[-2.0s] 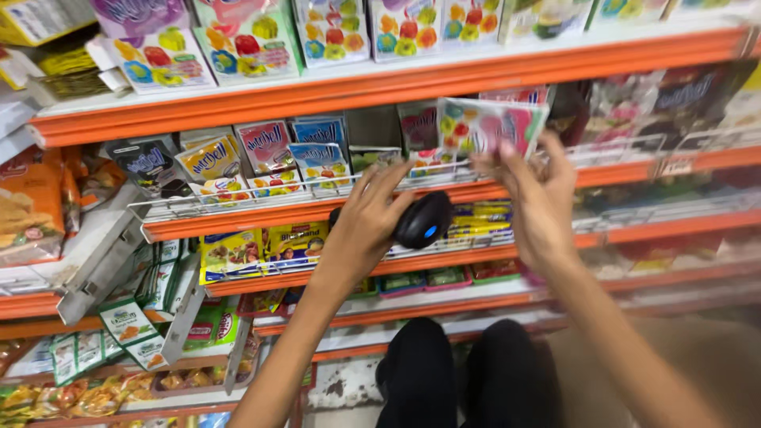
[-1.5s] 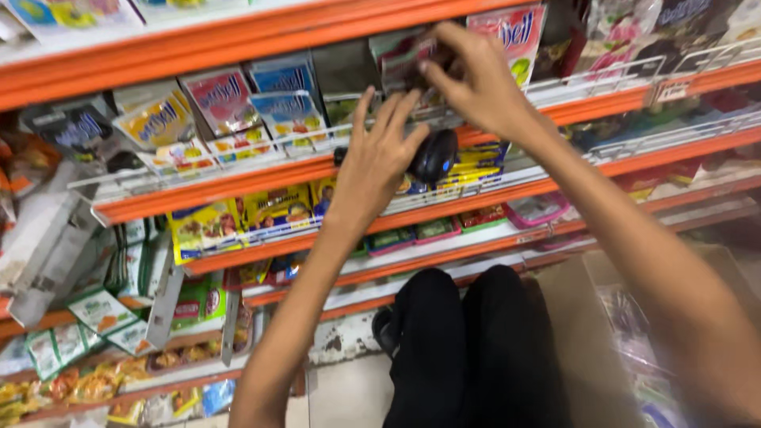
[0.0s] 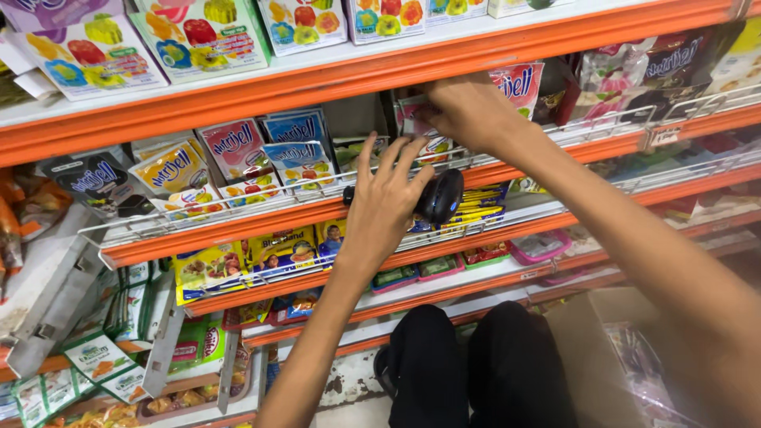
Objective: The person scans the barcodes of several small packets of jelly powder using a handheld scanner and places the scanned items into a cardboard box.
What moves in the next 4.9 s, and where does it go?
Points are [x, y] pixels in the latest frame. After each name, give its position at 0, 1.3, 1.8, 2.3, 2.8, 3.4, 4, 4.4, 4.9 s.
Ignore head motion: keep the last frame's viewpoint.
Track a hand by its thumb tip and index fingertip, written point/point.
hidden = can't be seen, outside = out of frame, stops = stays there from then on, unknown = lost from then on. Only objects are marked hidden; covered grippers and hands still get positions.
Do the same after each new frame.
black handheld barcode scanner: [440, 196] [552, 333] [639, 398] [626, 404] [641, 405] [578, 380] [517, 414] [421, 353] [396, 303]
pink and green jelly packet: [416, 117] [398, 93] hidden hidden hidden hidden hidden hidden hidden
pink and green jelly packet: hidden hidden [627, 315] [627, 315] [656, 342] outside [623, 339] [497, 313] [433, 286]
left hand: [404, 203]/[427, 171] [530, 321]/[542, 308] [618, 394]/[642, 378] [612, 398]/[620, 385] [627, 402]/[635, 382] [593, 398]/[594, 374] [504, 403]/[507, 390] [453, 373]/[447, 340] [422, 316]/[413, 302]
right hand: [422, 122]/[426, 95] [647, 325]/[639, 302] [681, 384]/[683, 378] [608, 341]/[609, 308] [613, 385]/[594, 357] [674, 394]/[686, 372] [593, 374]/[595, 342] [506, 336]/[508, 312] [430, 330]/[432, 309]

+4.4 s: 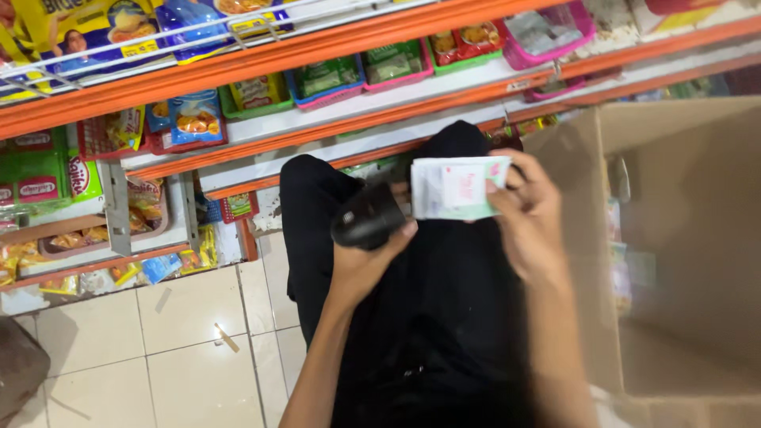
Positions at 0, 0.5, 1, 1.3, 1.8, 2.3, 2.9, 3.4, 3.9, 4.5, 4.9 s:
black handheld barcode scanner: [370, 215] [349, 148] [376, 152] [376, 151] [376, 161] [345, 144] [352, 147] [348, 151] [384, 183] [377, 185] [296, 143]
pink and green jelly packet: [459, 188] [376, 144] [394, 137] [398, 134] [401, 155] [422, 130] [402, 152] [391, 164] [419, 152] [413, 167] [343, 143]
left hand: [410, 238]/[404, 199] [382, 164]/[371, 147] [395, 166]/[383, 148] [393, 166]/[381, 143] [393, 171]/[383, 155] [371, 151]/[362, 144] [371, 157]/[357, 140] [367, 162]/[352, 140] [383, 188]/[379, 165] [375, 193]/[372, 173] [359, 161]/[341, 137]
right hand: [484, 190]/[491, 158] [391, 181]/[396, 154] [396, 173]/[405, 161] [405, 164]/[409, 157] [406, 171]/[408, 165] [421, 156]/[424, 158] [409, 160]/[417, 168] [415, 161]/[422, 171] [441, 145]/[440, 161] [425, 164]/[429, 172] [381, 174]/[375, 158]

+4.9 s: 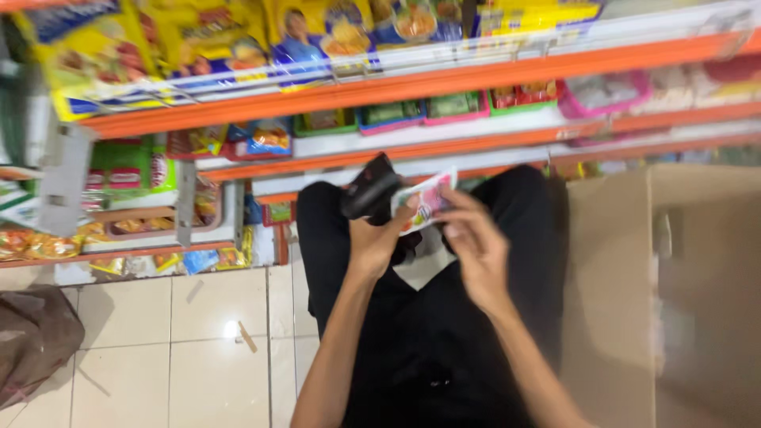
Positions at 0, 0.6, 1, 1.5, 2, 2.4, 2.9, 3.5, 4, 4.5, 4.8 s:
black handheld barcode scanner: [371, 188] outside outside outside outside outside [586, 287] [585, 325] [603, 326] [593, 324] [524, 322]
pink and green jelly packet: [426, 200] outside outside outside outside outside stops
pink and green jelly packet: hidden hidden hidden hidden hidden hidden hidden hidden [559, 272] [701, 333] [610, 321]
left hand: [424, 211]/[409, 187] outside outside outside outside outside [577, 282]/[600, 265] [584, 321]/[594, 311] [600, 327]/[615, 316] [597, 328]/[618, 312] [506, 306]/[522, 294]
right hand: [445, 225]/[442, 211] outside outside outside outside outside [741, 311]/[733, 296] [548, 268]/[560, 252] [563, 279]/[550, 257] [716, 339]/[712, 322] [625, 326]/[621, 306]

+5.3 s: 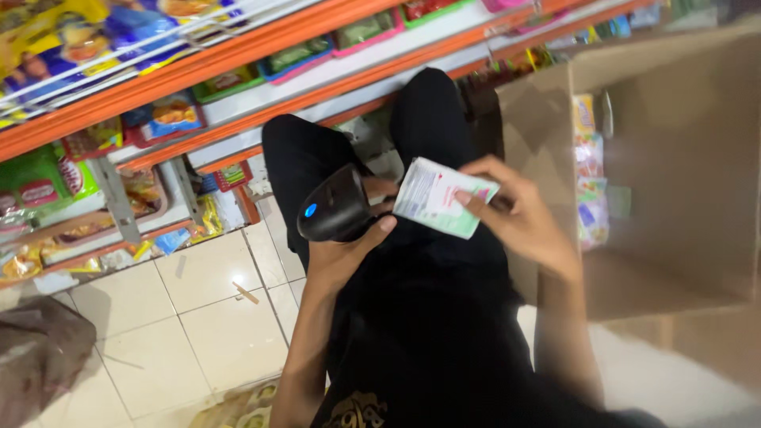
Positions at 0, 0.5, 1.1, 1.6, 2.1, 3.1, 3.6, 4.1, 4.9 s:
black handheld barcode scanner: [334, 206] [354, 192] [341, 196] [330, 200] [338, 202] [171, 34] outside outside outside
pink and green jelly packet: [445, 197] [401, 219] [417, 196] [427, 215] [429, 190] [330, 18] hidden outside outside
left hand: [394, 219]/[383, 190] [389, 214]/[381, 197] [370, 210]/[354, 185] [362, 214]/[344, 196] [372, 213]/[356, 189] [262, 64]/[216, 19] outside outside outside
right hand: [459, 198]/[457, 182] [404, 207]/[406, 200] [434, 174]/[442, 180] [435, 165]/[446, 182] [437, 158]/[450, 171] [338, 37]/[330, 14] unknown

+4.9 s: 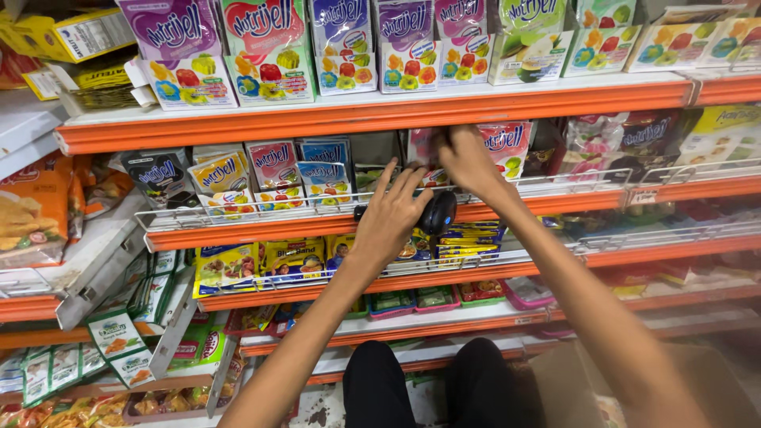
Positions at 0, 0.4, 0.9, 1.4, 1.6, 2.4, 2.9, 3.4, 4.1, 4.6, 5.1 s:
black handheld barcode scanner: [436, 213] [437, 215] [444, 227] [563, 390] outside outside outside outside [526, 424] [521, 368] [520, 392]
pink and green jelly packet: [423, 146] [416, 149] [447, 129] stops
orange jelly packet: hidden hidden hidden hidden [585, 366] [565, 357] [601, 367] outside outside [558, 423] [561, 414]
left hand: [402, 210]/[423, 193] [407, 210]/[424, 194] [414, 223]/[434, 206] [545, 385]/[564, 368] outside outside/[605, 426] outside/[613, 425] [554, 421]/[561, 408] [532, 417]/[535, 406] [554, 405]/[545, 388] [532, 410]/[524, 385]
right hand: [440, 140]/[440, 122] [434, 161]/[439, 143] [463, 174]/[467, 163] [632, 345]/[638, 339] [635, 382]/[647, 391] [561, 369]/[587, 362] [616, 381]/[621, 383] outside outside/[641, 424] outside [550, 426]/[551, 405]

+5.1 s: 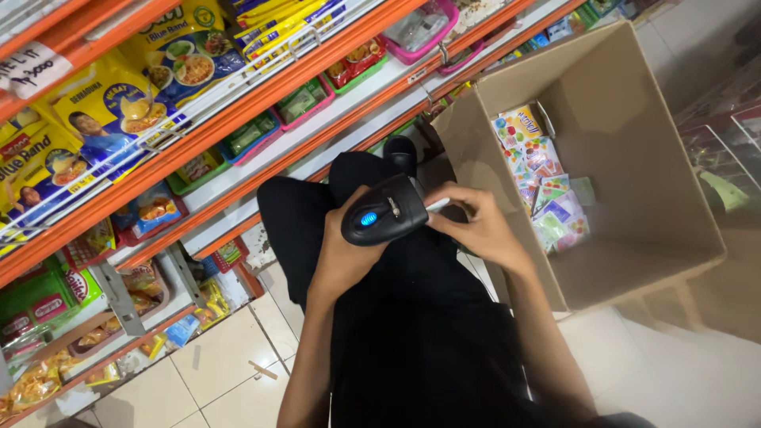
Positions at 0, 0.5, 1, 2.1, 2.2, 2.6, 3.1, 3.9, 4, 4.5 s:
black handheld barcode scanner: [384, 210] [326, 203] [299, 182] hidden hidden hidden hidden hidden hidden hidden
orange jelly packet: [438, 204] [437, 134] [375, 166] hidden hidden hidden hidden hidden hidden hidden
left hand: [400, 223]/[387, 201] [359, 207]/[337, 171] [345, 186]/[326, 165] unknown
right hand: [428, 223]/[426, 201] [440, 141]/[451, 138] [386, 204]/[411, 152] unknown

